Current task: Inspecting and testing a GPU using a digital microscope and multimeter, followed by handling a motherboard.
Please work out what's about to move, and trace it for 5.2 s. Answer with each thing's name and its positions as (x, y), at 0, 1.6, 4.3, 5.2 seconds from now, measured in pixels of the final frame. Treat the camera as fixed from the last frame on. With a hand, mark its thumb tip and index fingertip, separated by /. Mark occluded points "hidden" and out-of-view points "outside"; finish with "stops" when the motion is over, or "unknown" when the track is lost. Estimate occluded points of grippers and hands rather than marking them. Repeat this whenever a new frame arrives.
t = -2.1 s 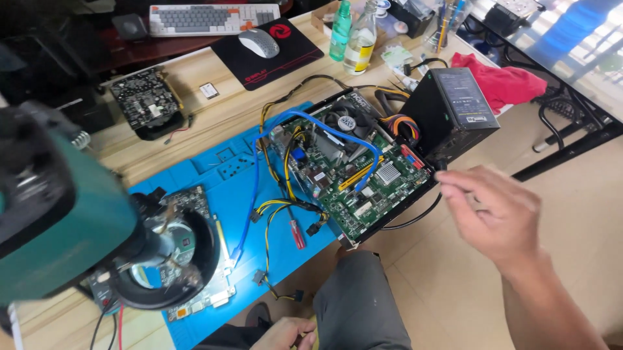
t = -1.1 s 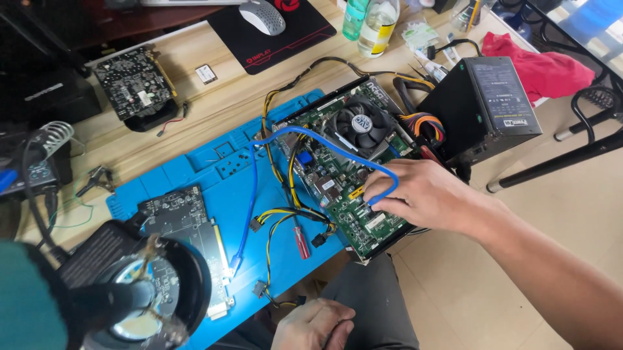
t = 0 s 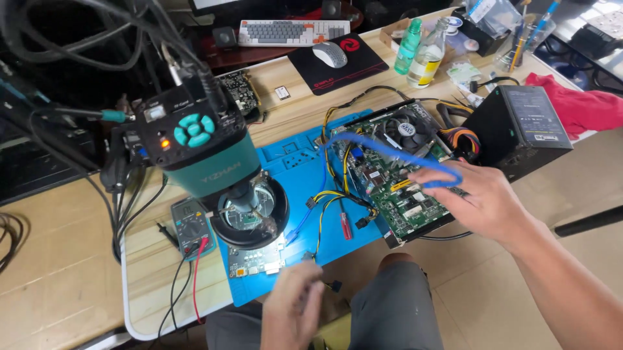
blue USB riser cable: (343, 136) (382, 310) (61, 218) (61, 218)
left hand: (318, 283)/(320, 271) outside/(349, 325) outside/(288, 344) (394, 280)/(394, 275)

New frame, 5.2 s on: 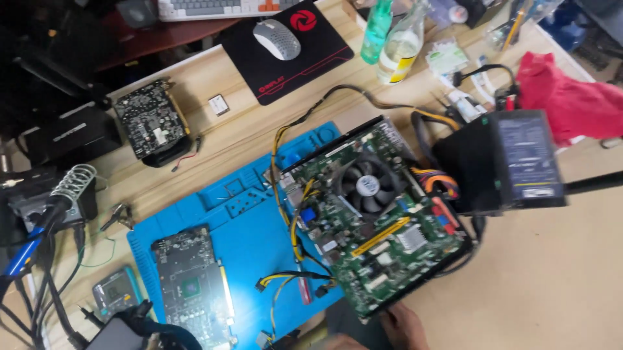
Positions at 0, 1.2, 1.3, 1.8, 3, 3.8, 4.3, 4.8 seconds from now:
green motherboard with CPU fan: (370, 219) (370, 219) (370, 219) (370, 219) (382, 220) (377, 213) (385, 222) (386, 221)
left hand: (362, 334)/(364, 317) outside/(428, 340) outside/(416, 333) (382, 293)/(376, 284) (392, 233)/(324, 237) (318, 234)/(303, 230) (350, 203)/(295, 213) (376, 193)/(288, 201)
right hand: (382, 314)/(379, 308) (482, 211)/(475, 198) (463, 204)/(453, 194) (360, 167)/(356, 164) (315, 182)/(314, 185) (306, 180)/(321, 173) (305, 191)/(329, 189) (311, 190)/(328, 179)

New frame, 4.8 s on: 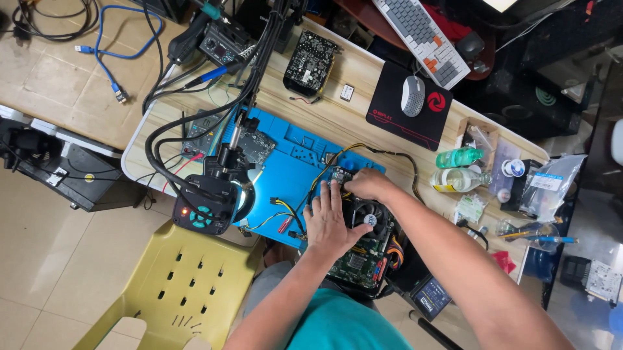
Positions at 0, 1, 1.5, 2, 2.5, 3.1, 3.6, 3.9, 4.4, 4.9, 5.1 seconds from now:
green motherboard with CPU fan: (358, 238) (360, 232) (351, 226) stops
multicolored 24-pin power cable bundle: (394, 255) (394, 255) (393, 243) (393, 243) (400, 247) (395, 244) (399, 250) (402, 251) (405, 248) (415, 253) (416, 255)
left hand: (375, 224)/(334, 181) (372, 226)/(331, 183) (375, 293)/(372, 284) (355, 293)/(382, 273) (391, 270)/(394, 250) (391, 262)/(403, 217) (393, 241)/(407, 219) (393, 236)/(404, 219) (389, 235)/(403, 217) (387, 257)/(403, 221) (391, 266)/(406, 222)
right hand: (344, 185)/(354, 188) (380, 190)/(384, 202) (383, 244)/(393, 248) (387, 236)/(389, 248) (383, 241)/(383, 248) (386, 242)/(383, 249) (383, 252)/(382, 254) (389, 250)/(386, 253) (390, 249)/(387, 249) (398, 250)/(395, 256) (394, 254)/(411, 230)

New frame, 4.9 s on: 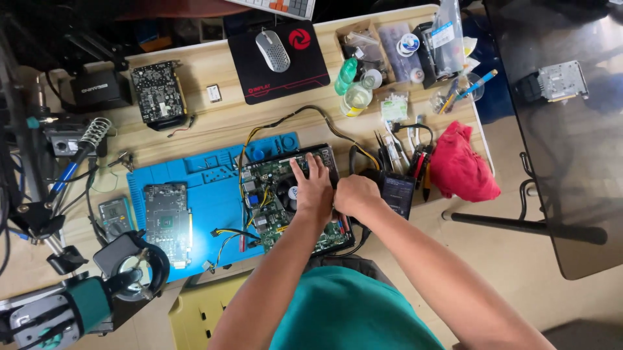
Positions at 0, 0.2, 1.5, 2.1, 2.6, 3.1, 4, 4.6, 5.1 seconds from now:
green motherboard with CPU fan: (292, 207) (294, 207) (296, 208) (286, 211) (279, 229) (298, 223) (304, 223) (295, 217) (295, 216)
yellow and black power cable: (251, 134) (251, 134) (251, 134) (251, 134) (251, 134) (251, 134) (250, 150) (245, 145) (249, 139)
left hand: (333, 212)/(328, 171) (340, 218)/(329, 171) (263, 216)/(263, 220) (255, 222)/(251, 227) (238, 238)/(240, 242) (256, 230)/(267, 234) (254, 227)/(255, 219) (209, 212)/(207, 212) (266, 218)/(251, 214)
right hand: (340, 199)/(345, 204) (344, 203)/(344, 172) (331, 253)/(335, 226) (333, 255)/(334, 229) (329, 249)/(331, 225) (330, 240)/(328, 234) (340, 240)/(331, 224) (318, 234)/(325, 212) (330, 241)/(341, 202)

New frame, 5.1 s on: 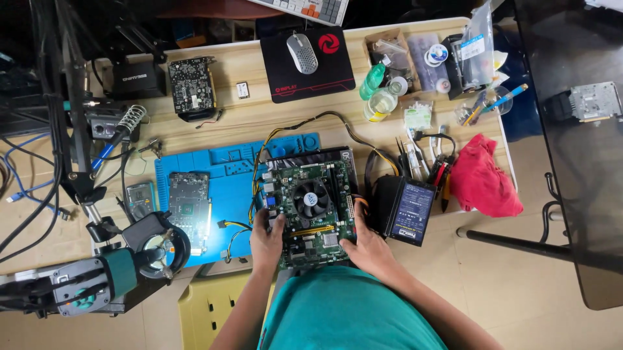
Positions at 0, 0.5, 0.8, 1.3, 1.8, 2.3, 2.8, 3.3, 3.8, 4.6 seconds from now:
green motherboard with CPU fan: (310, 214) (304, 211) (304, 212) (304, 209) (305, 211) (305, 205) (304, 206) (299, 206) (297, 214) (283, 234)
black B450 motherboard box: (346, 165) (346, 165) (346, 165) (346, 165) (346, 165) (346, 165) (348, 182) (347, 187) (348, 189) (342, 204)
left hand: (281, 213)/(266, 209) (276, 215)/(264, 209) (271, 214)/(261, 206) (275, 213)/(264, 206) (273, 214)/(264, 209) (274, 210)/(261, 203) (283, 222)/(272, 215) (273, 209)/(249, 214) (282, 233)/(268, 208) (265, 258)/(259, 229)
right hand: (343, 242)/(357, 203) (337, 238)/(349, 198) (338, 232)/(353, 207) (343, 229)/(358, 203) (344, 219)/(363, 188) (338, 246)/(362, 211) (350, 258)/(369, 236) (350, 234)/(338, 228) (348, 248)/(343, 232) (339, 247)/(345, 214)

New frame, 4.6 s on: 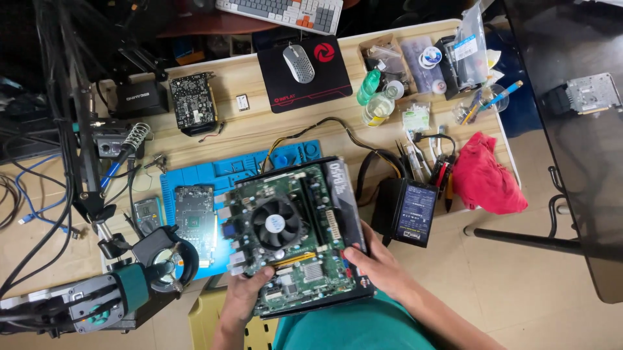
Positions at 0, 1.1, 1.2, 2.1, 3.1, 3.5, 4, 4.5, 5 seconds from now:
green motherboard with CPU fan: (289, 241) (546, 238) (576, 239) (597, 190) (616, 190) stops
black B450 motherboard box: (346, 209) outside outside outside (582, 214) stops
yellow and black power cable: (277, 142) (277, 142) (277, 142) (277, 142) (277, 142) (277, 142) (277, 142) (277, 142) (272, 164)
left hand: (273, 265)/(265, 237) (574, 231)/(567, 190) (622, 230)/(602, 186) (591, 212)/(553, 195) (526, 282)/(508, 274) (403, 297)/(395, 289) (324, 292)/(323, 286) (276, 252)/(254, 241) (260, 233)/(257, 233)
right hand: (346, 251)/(350, 218) (600, 299)/(575, 272) (612, 298)/(592, 277) outside/(622, 228) (543, 283)/(531, 275) (494, 268)/(482, 259) (440, 239)/(457, 212) (396, 222)/(435, 182) (399, 217)/(439, 186)

